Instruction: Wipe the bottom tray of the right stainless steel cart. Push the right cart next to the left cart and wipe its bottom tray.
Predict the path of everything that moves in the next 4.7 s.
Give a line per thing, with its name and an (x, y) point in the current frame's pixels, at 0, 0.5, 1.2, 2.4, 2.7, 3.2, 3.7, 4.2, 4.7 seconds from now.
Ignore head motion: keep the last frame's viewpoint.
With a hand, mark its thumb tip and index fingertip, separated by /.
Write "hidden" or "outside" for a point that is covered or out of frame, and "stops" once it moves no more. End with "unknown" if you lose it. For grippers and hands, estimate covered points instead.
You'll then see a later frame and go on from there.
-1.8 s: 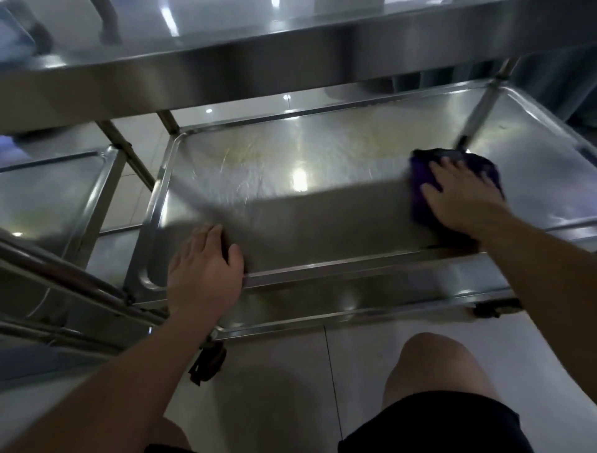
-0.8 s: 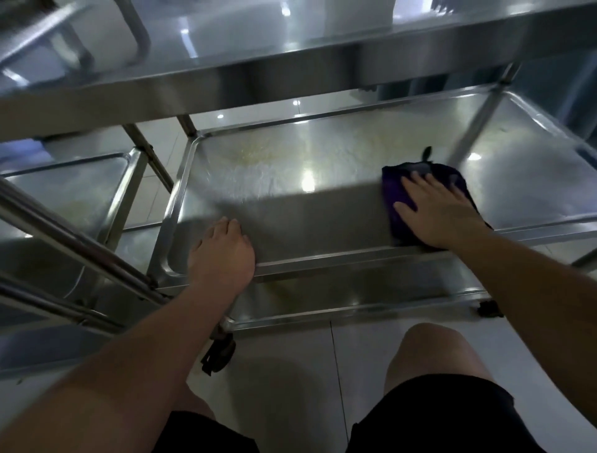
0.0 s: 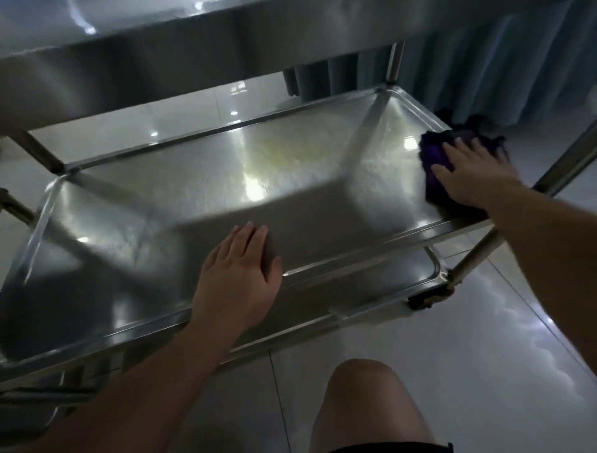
purple cleaning cloth: (464, 170) (420, 204) outside hidden hidden hidden hidden outside outside
left hand: (275, 258)/(260, 227) (277, 253)/(262, 227) (125, 360)/(148, 310) unknown
right hand: (435, 164)/(448, 142) (379, 210)/(404, 198) (222, 393)/(276, 403) unknown

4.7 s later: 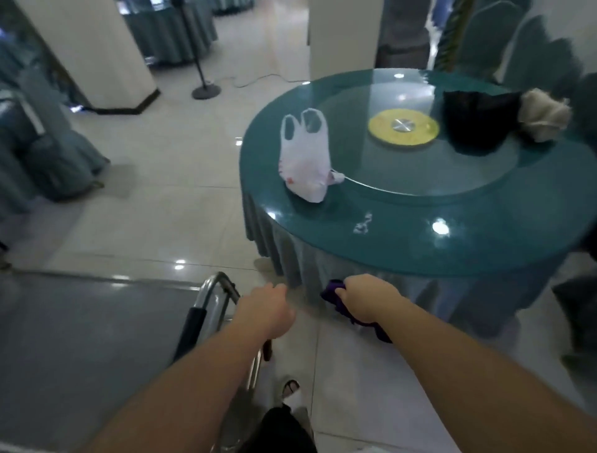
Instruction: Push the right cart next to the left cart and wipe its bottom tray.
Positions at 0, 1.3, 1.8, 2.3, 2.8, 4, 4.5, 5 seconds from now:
purple cleaning cloth: (345, 302) (109, 274) (104, 316) (96, 293) (151, 262) (214, 319) (233, 337) (176, 365)
left hand: (293, 307)/(283, 291) (116, 306)/(101, 326) (125, 326)/(112, 350) (132, 286)/(131, 308) (179, 248)/(181, 264) (233, 306)/(245, 315) (238, 320)/(239, 316) (241, 319)/(244, 315)
right hand: (338, 295)/(349, 302) (104, 270)/(110, 278) (89, 318)/(106, 306) (83, 296)/(94, 292) (142, 264)/(149, 266) (208, 321)/(208, 325) (244, 327)/(250, 338) (191, 363)/(180, 383)

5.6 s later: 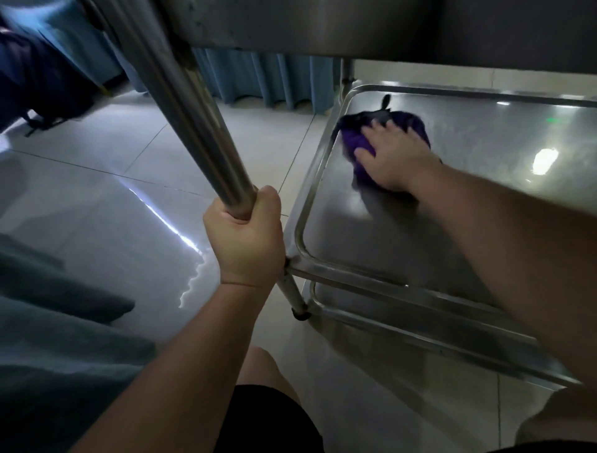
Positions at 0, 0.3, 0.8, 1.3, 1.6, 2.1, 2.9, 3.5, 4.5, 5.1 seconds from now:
purple cleaning cloth: (384, 147) (358, 153) (340, 201) (332, 189) (340, 233) (441, 268) outside outside outside outside
left hand: (265, 190)/(260, 220) (268, 191)/(264, 214) (268, 189)/(256, 215) (270, 190)/(262, 207) (270, 190)/(260, 208) (263, 187)/(265, 194) (528, 327)/(523, 305) outside outside outside
right hand: (358, 149)/(363, 127) (325, 155)/(336, 134) (328, 216)/(315, 190) (295, 194)/(298, 164) (296, 264)/(302, 218) (403, 304)/(397, 258) (587, 366)/(570, 315) outside outside outside

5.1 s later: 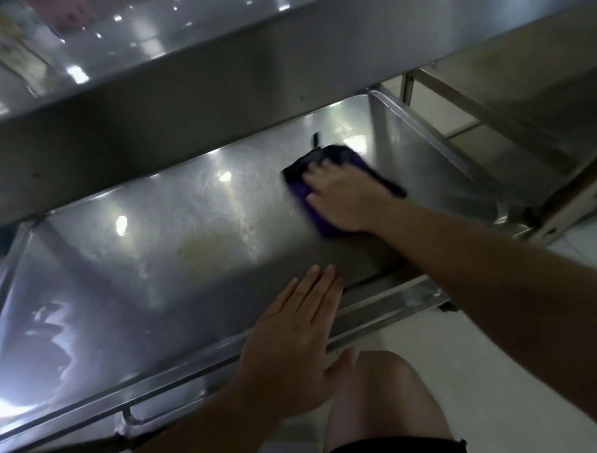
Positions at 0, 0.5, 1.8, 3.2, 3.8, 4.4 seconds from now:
purple cleaning cloth: (336, 187) (426, 156) (350, 208) (314, 168) (303, 243) (284, 284)
left hand: (350, 346)/(333, 280) (344, 349)/(333, 280) (110, 340)/(97, 312) (108, 342)/(98, 311) (110, 340)/(110, 337) (109, 340)/(102, 354)
right hand: (312, 195)/(310, 179) (406, 156)/(408, 134) (314, 209)/(328, 183) (278, 175)/(295, 156) (282, 255)/(280, 222) (222, 315)/(262, 258)

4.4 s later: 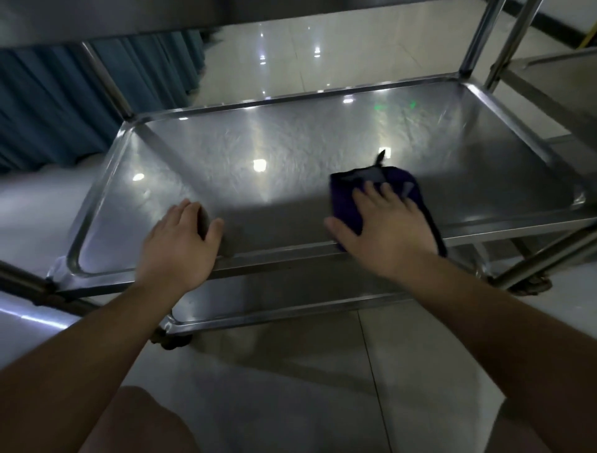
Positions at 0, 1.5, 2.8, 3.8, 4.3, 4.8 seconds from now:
purple cleaning cloth: (381, 207) (232, 279) (187, 303) (189, 308) (235, 304) (255, 300)
left hand: (217, 220)/(206, 232) (177, 342)/(182, 330) (135, 310)/(134, 320) (132, 307)/(133, 316) (130, 309)/(135, 312) (233, 351)/(220, 325)
right hand: (330, 215)/(355, 188) (229, 269)/(233, 267) (180, 318)/(171, 304) (171, 334)/(166, 311) (225, 329)/(218, 310) (246, 326)/(237, 307)

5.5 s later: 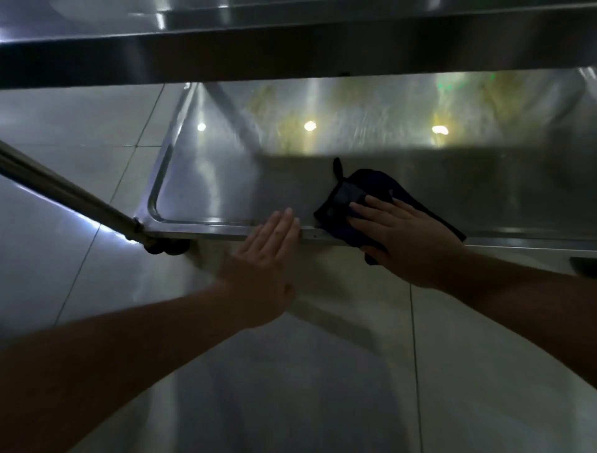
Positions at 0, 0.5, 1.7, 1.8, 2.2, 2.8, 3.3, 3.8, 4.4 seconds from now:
purple cleaning cloth: (375, 211) (504, 215) outside outside (514, 157) (573, 164) (444, 151) (447, 157) (425, 158)
left hand: (288, 278)/(292, 217) (308, 288)/(315, 223) (477, 295)/(487, 225) (484, 296)/(490, 225) (489, 297)/(490, 222) (488, 300)/(498, 220) (353, 243)/(354, 203) (224, 197)/(201, 175) (208, 199)/(185, 178)
right hand: (363, 243)/(351, 216) (497, 252)/(475, 218) (590, 210)/outside (589, 189)/outside (486, 155)/(491, 134) (538, 155)/(560, 134) (424, 152)/(430, 129) (418, 153)/(439, 135) (401, 156)/(420, 140)

